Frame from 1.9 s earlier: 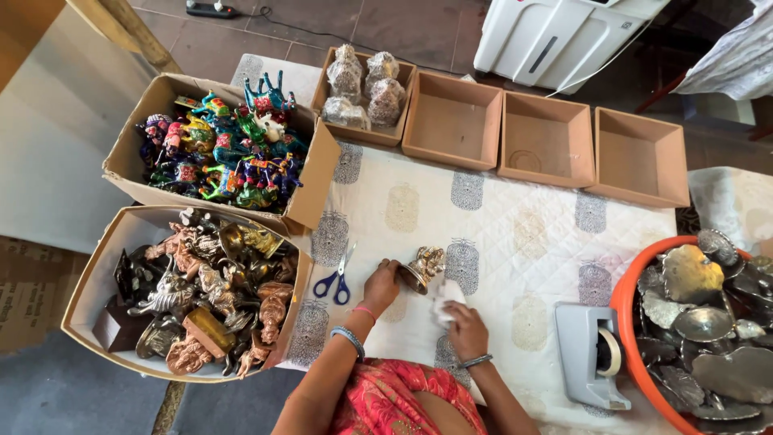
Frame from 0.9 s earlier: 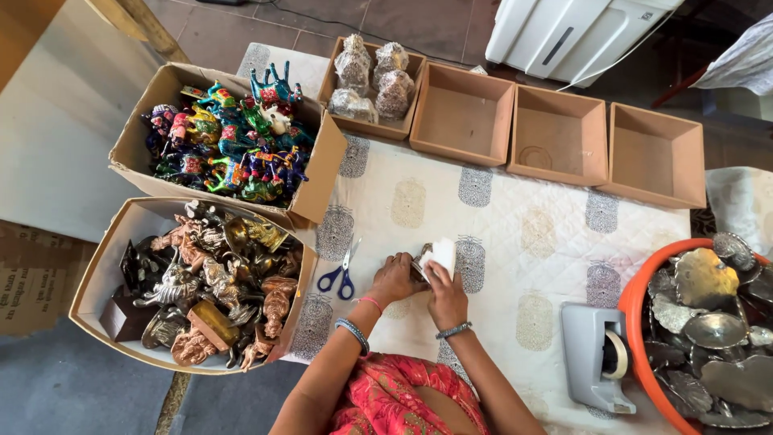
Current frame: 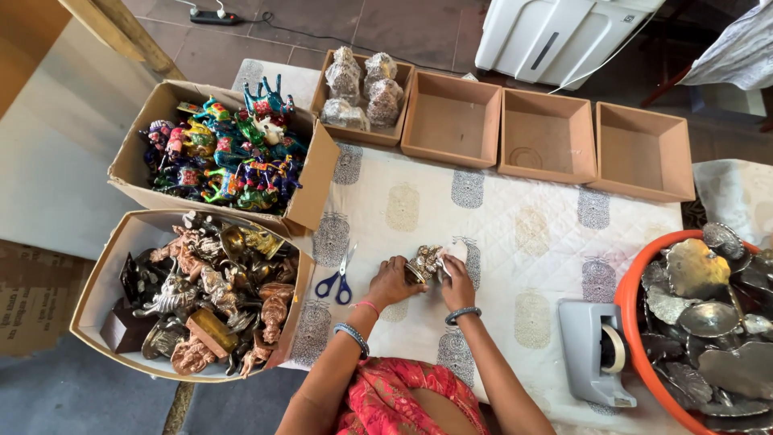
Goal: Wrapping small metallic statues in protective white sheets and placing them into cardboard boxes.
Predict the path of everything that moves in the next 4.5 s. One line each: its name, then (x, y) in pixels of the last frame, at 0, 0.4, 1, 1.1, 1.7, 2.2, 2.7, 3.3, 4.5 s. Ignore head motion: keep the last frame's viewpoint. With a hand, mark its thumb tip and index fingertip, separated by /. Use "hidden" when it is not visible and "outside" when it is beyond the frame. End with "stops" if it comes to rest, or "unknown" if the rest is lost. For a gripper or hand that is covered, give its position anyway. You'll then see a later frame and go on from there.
white wiping cloth: (454, 254) (452, 277) (439, 252) (437, 250) (431, 271) (414, 260) (464, 278) (437, 247) (454, 268)
right hand: (445, 274)/(443, 257) (435, 297)/(435, 276) (439, 271)/(430, 264) (439, 259)/(430, 256) (436, 279)/(427, 271) (415, 270)/(408, 264) (471, 288)/(462, 275) (447, 248)/(433, 247) (460, 273)/(463, 260)

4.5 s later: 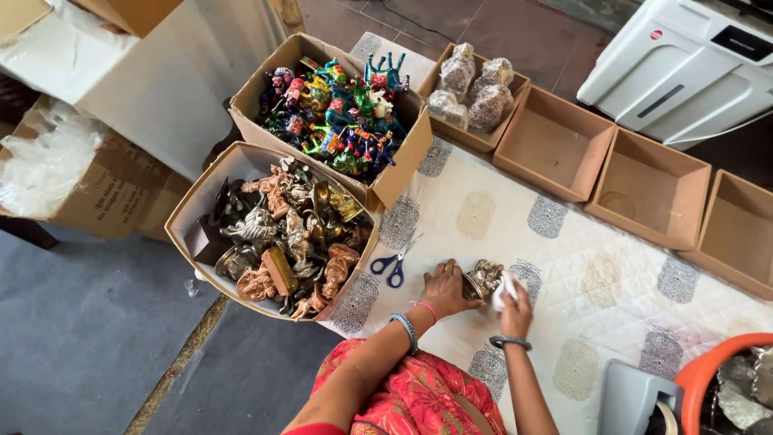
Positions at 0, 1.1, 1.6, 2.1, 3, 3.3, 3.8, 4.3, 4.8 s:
white wiping cloth: (505, 290) (490, 274) (489, 266) (494, 265) (506, 292) (501, 313) (505, 271) (497, 262) (491, 266)
left hand: (482, 308)/(454, 267) (478, 310)/(456, 274) (476, 312)/(462, 271) (474, 309)/(469, 271) (477, 308)/(458, 279) stops
right hand: (510, 297)/(516, 285) (498, 280)/(492, 270) (495, 266)/(488, 262) (503, 270)/(492, 257) (488, 306)/(496, 286) (507, 323)/(505, 310) (514, 275)/(510, 266) (503, 272)/(494, 263) (488, 284)/(483, 276)

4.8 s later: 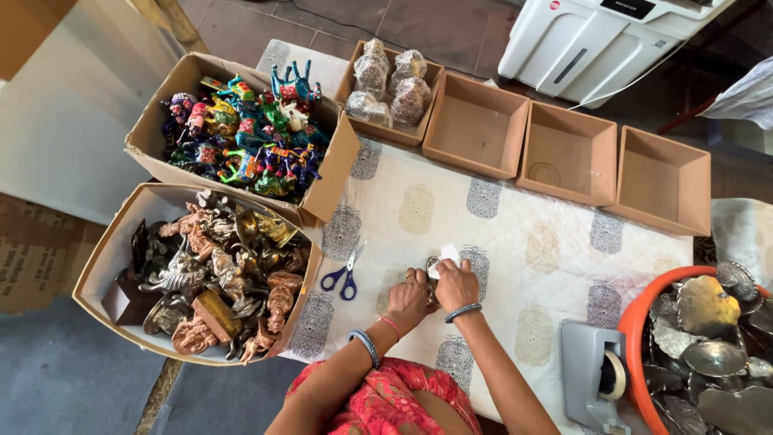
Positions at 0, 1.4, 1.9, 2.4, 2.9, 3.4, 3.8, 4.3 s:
small metallic deity statue: (431, 278) (443, 267) (427, 277) (441, 270) (444, 270) (441, 269) (440, 269) (429, 273)
white wiping cloth: (444, 259) (451, 292) (442, 256) (474, 280) (475, 256) (452, 287) (461, 262) (442, 258)
left hand: (439, 308)/(418, 279) (431, 296)/(426, 265) (425, 292)/(414, 252) (431, 295)/(417, 269) (437, 302)/(425, 269) (435, 297)/(424, 263) (440, 294)/(420, 259) (439, 299)/(421, 252)
right hand: (444, 277)/(438, 270) (455, 299)/(452, 285) (436, 287)/(428, 262) (463, 302)/(458, 284) (471, 265)/(470, 249) (450, 305)/(442, 293) (451, 276)/(461, 254) (449, 280)/(437, 263)

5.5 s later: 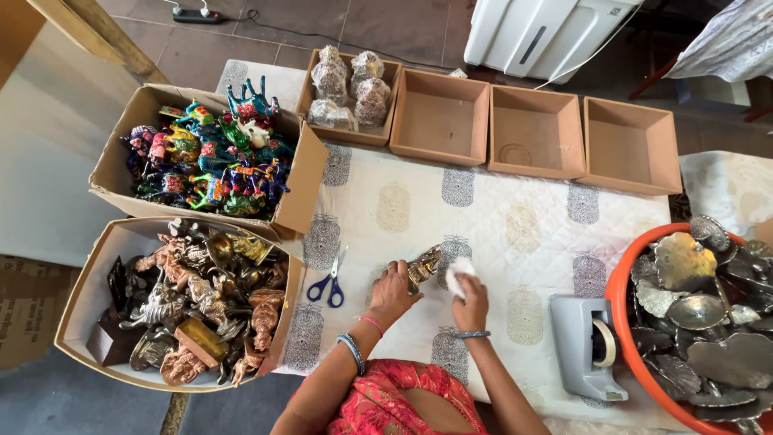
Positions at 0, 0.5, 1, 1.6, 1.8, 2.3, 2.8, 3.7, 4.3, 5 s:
small metallic deity statue: (423, 266) (422, 267) (429, 268) (412, 267) (408, 269) (404, 273) (393, 267) (396, 258) (401, 261) (406, 272)
white wiping cloth: (459, 275) (443, 254) (434, 296) (436, 253) (431, 261) (423, 279) (405, 261) (417, 272) (430, 257) (418, 257)
left hand: (420, 297)/(402, 268) (418, 298)/(400, 269) (426, 303)/(415, 254) (424, 289)/(417, 262) (415, 291)/(404, 260) (403, 292)/(402, 266) (400, 285)/(394, 258) (400, 277)/(393, 257) (406, 279)/(393, 262) (411, 283)/(405, 262)
right hand: (460, 298)/(451, 277) (449, 266)/(441, 249) (438, 313)/(430, 292) (437, 280)/(431, 255) (431, 290)/(422, 265) (429, 292)/(424, 271) (411, 271)/(407, 253) (423, 284)/(415, 268) (425, 274)/(422, 255) (419, 288)/(409, 264)

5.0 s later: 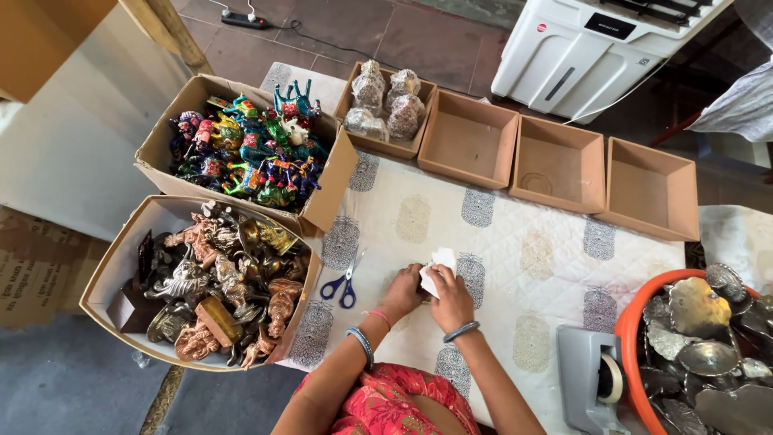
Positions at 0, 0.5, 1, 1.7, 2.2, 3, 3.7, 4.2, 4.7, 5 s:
white wiping cloth: (438, 267) (423, 293) (434, 276) (425, 283) (431, 276) (446, 275) (433, 284) (445, 291) (446, 268) (425, 267)
left hand: (426, 293)/(423, 271) (421, 300)/(416, 273) (417, 304)/(411, 278) (423, 298)/(403, 270) (415, 269)/(404, 261) (422, 294)/(428, 258) (425, 292)/(412, 262) (424, 292)/(415, 268) (423, 292)/(413, 269) (420, 295)/(402, 260)
right hand: (436, 297)/(429, 272) (430, 308)/(419, 296) (440, 289)/(431, 270) (436, 295)/(418, 280) (442, 291)/(425, 270) (449, 288)/(447, 264) (437, 298)/(436, 278) (452, 301)/(442, 286) (454, 279)/(442, 265) (438, 275)/(422, 266)

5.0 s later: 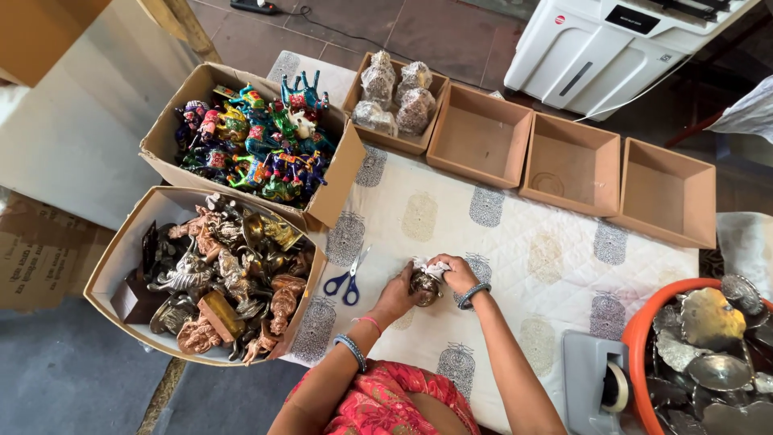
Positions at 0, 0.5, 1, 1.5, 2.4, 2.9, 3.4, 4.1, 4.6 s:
small metallic deity statue: (424, 285) (427, 285) (428, 289) (446, 280) (421, 278) (430, 280) (424, 297) (425, 271) (419, 275)
white wiping cloth: (432, 267) (443, 284) (450, 303) (475, 267) (444, 271) (461, 268) (423, 275) (404, 283) (425, 292)
left hand: (427, 296)/(409, 259) (430, 294)/(418, 253) (427, 311)/(426, 265) (448, 321)/(441, 276) (425, 312)/(415, 271) (435, 311)/(429, 279) (431, 320)/(423, 284) (421, 300)/(423, 281) (423, 312)/(414, 275)
right hand: (445, 275)/(429, 267) (442, 298)/(435, 274) (440, 306)/(452, 290) (464, 265)/(461, 263) (446, 277)/(446, 263) (465, 277)/(465, 261) (422, 284)/(419, 280) (409, 295)/(400, 288) (424, 317)/(415, 290)

